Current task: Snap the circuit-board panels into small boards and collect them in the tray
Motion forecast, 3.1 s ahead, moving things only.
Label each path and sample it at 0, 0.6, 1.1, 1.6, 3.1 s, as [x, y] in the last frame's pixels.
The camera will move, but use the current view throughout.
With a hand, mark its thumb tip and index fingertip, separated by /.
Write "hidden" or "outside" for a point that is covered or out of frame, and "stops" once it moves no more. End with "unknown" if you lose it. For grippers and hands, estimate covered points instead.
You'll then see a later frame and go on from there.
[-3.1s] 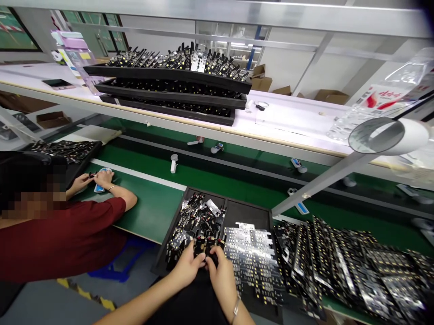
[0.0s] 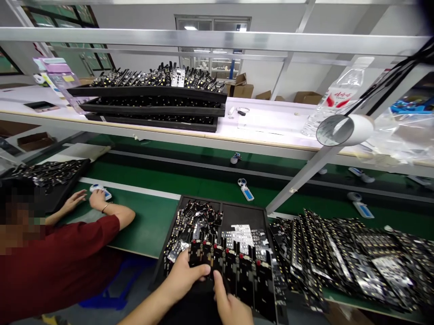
black circuit-board panel: [232, 274] [219, 268] [208, 258] [204, 256] hidden
black circuit-board panel: [248, 246] [248, 246] [248, 246] [248, 246] [239, 254]
left hand: [210, 266]/[207, 255] [209, 268]/[207, 254] [205, 263]/[207, 252] [205, 266]/[204, 255] [182, 264]/[180, 254]

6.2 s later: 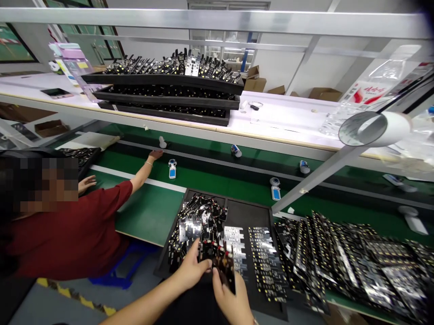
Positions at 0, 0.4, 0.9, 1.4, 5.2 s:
black circuit-board panel: [217, 259] [216, 257] [207, 256] [195, 245] hidden
black circuit-board panel: [235, 247] [235, 247] [235, 247] [235, 247] [209, 255]
left hand: [213, 261]/[208, 240] [212, 267]/[206, 245] [207, 258]/[205, 244] [200, 256]/[193, 238] [200, 248]/[206, 244]
right hand: [215, 275]/[212, 272] [220, 265]/[217, 271] [206, 266]/[204, 267] [203, 253]/[202, 268] unknown

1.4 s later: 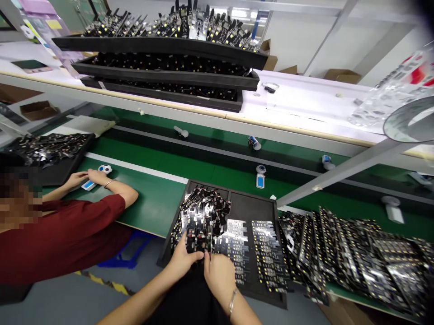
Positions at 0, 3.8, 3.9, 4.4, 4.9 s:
black circuit-board panel: [237, 248] [218, 260] [218, 261] [211, 255] [205, 245]
left hand: [204, 253]/[196, 232] [205, 248]/[211, 243] [209, 257]/[211, 242] [213, 258]/[210, 240] [211, 256]/[207, 238]

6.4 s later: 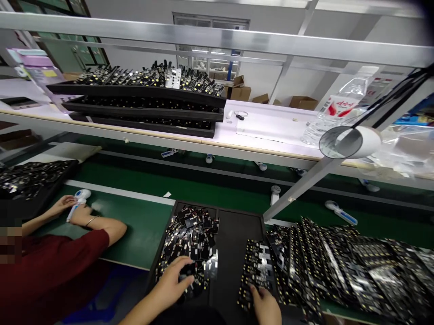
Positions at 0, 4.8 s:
black circuit-board panel: [255, 274] [189, 252]
right hand: [253, 284]/[256, 292] [192, 259]/[197, 273]

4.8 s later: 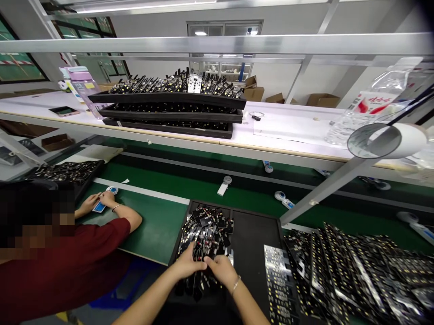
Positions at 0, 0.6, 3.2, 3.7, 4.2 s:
black circuit-board panel: [279, 283] [281, 282] hidden [213, 272] [208, 285]
right hand: [210, 257]/[214, 271] [282, 299]/[299, 295] unknown

